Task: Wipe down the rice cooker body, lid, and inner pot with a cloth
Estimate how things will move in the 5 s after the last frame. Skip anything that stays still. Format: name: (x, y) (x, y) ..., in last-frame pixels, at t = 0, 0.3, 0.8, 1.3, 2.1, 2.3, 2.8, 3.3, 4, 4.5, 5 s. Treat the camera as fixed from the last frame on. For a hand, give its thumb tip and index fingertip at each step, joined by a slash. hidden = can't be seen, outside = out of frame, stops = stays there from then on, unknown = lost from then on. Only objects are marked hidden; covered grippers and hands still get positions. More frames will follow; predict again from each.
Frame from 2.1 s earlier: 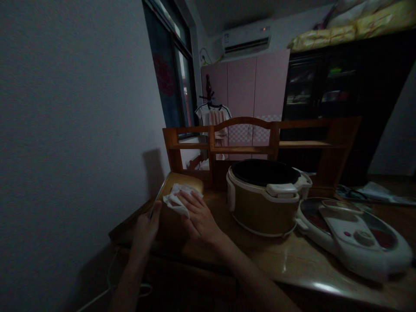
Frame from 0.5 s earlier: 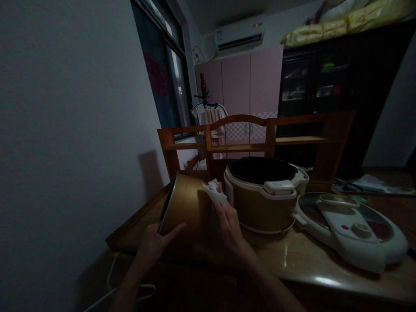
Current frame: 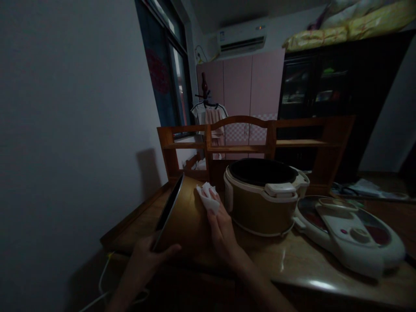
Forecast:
gold inner pot: (182, 218) (181, 218) (187, 207) (181, 210) (179, 209) (179, 211) (186, 207) (184, 206) (186, 209) (185, 211) (181, 210)
white wiping cloth: (208, 198) (198, 208) (199, 211) (225, 189) (193, 197) (195, 200) (204, 211) (210, 235) (197, 176) (192, 181) (185, 191)
left hand: (180, 242)/(176, 233) (182, 201)/(177, 199) (182, 205)/(177, 199) (172, 224)/(168, 215) (167, 218)/(166, 210) (167, 217)/(166, 208) (180, 214)/(179, 205) (176, 211)/(174, 202) (180, 220)/(180, 214) (178, 218)/(179, 210) (173, 214)/(174, 208)
right hand: (209, 212)/(205, 194) (199, 232)/(192, 207) (204, 233)/(196, 210) (227, 199)/(223, 183) (202, 206)/(188, 196) (203, 213)/(191, 199) (208, 230)/(201, 212) (215, 251)/(210, 230) (200, 178)/(192, 180) (192, 191)/(182, 178) (187, 207)/(173, 193)

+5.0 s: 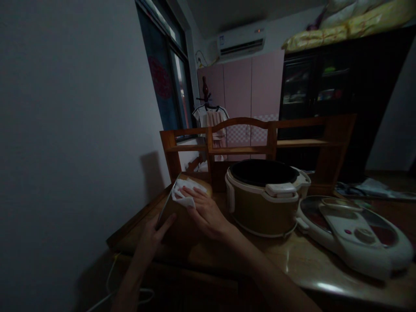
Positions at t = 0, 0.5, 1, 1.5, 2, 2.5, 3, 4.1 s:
gold inner pot: (184, 211) (180, 210) (180, 211) (180, 210) (183, 208) (184, 206) (178, 209) (184, 198)
white wiping cloth: (187, 192) (186, 211) (185, 220) (213, 242) (226, 232) (230, 230) (231, 229) (226, 234)
left hand: (176, 215)/(176, 209) (168, 215)/(166, 203) (181, 192)/(178, 192) (175, 205)/(171, 199) (183, 224)/(173, 213) (181, 218)/(173, 212) (175, 220)/(169, 217) (181, 207)/(177, 202)
right hand: (189, 208)/(175, 195) (193, 232)/(176, 217) (192, 244)/(176, 228) (220, 267)/(205, 249) (232, 240)/(221, 231) (236, 239)/(230, 233) (238, 239)/(232, 234) (233, 246)/(224, 228)

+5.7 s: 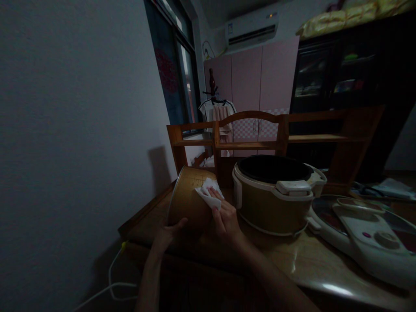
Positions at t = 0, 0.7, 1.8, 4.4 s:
gold inner pot: (192, 200) (201, 199) (205, 198) (207, 200)
white wiping cloth: (209, 192) (226, 192) (221, 175) (219, 216)
left hand: (186, 218)/(181, 215) (195, 217)/(191, 215) (200, 223)/(199, 219) (198, 235)/(199, 225)
right hand: (214, 209)/(206, 193) (231, 208)/(225, 191) (223, 182)/(215, 172) (227, 238)/(214, 221)

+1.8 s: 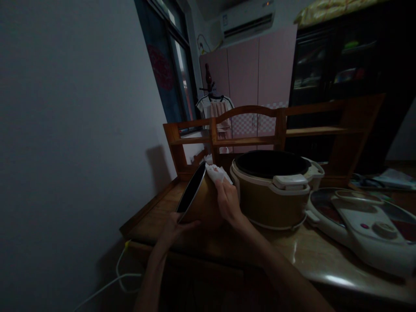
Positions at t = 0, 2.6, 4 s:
gold inner pot: (203, 196) (205, 197) (213, 194)
white wiping cloth: (217, 172) (216, 213) (216, 214)
left hand: (199, 221)/(197, 217) (197, 232)/(198, 222) (208, 180)/(209, 181)
right hand: (218, 180)/(211, 169) (225, 234)/(211, 218) (224, 236)/(211, 220)

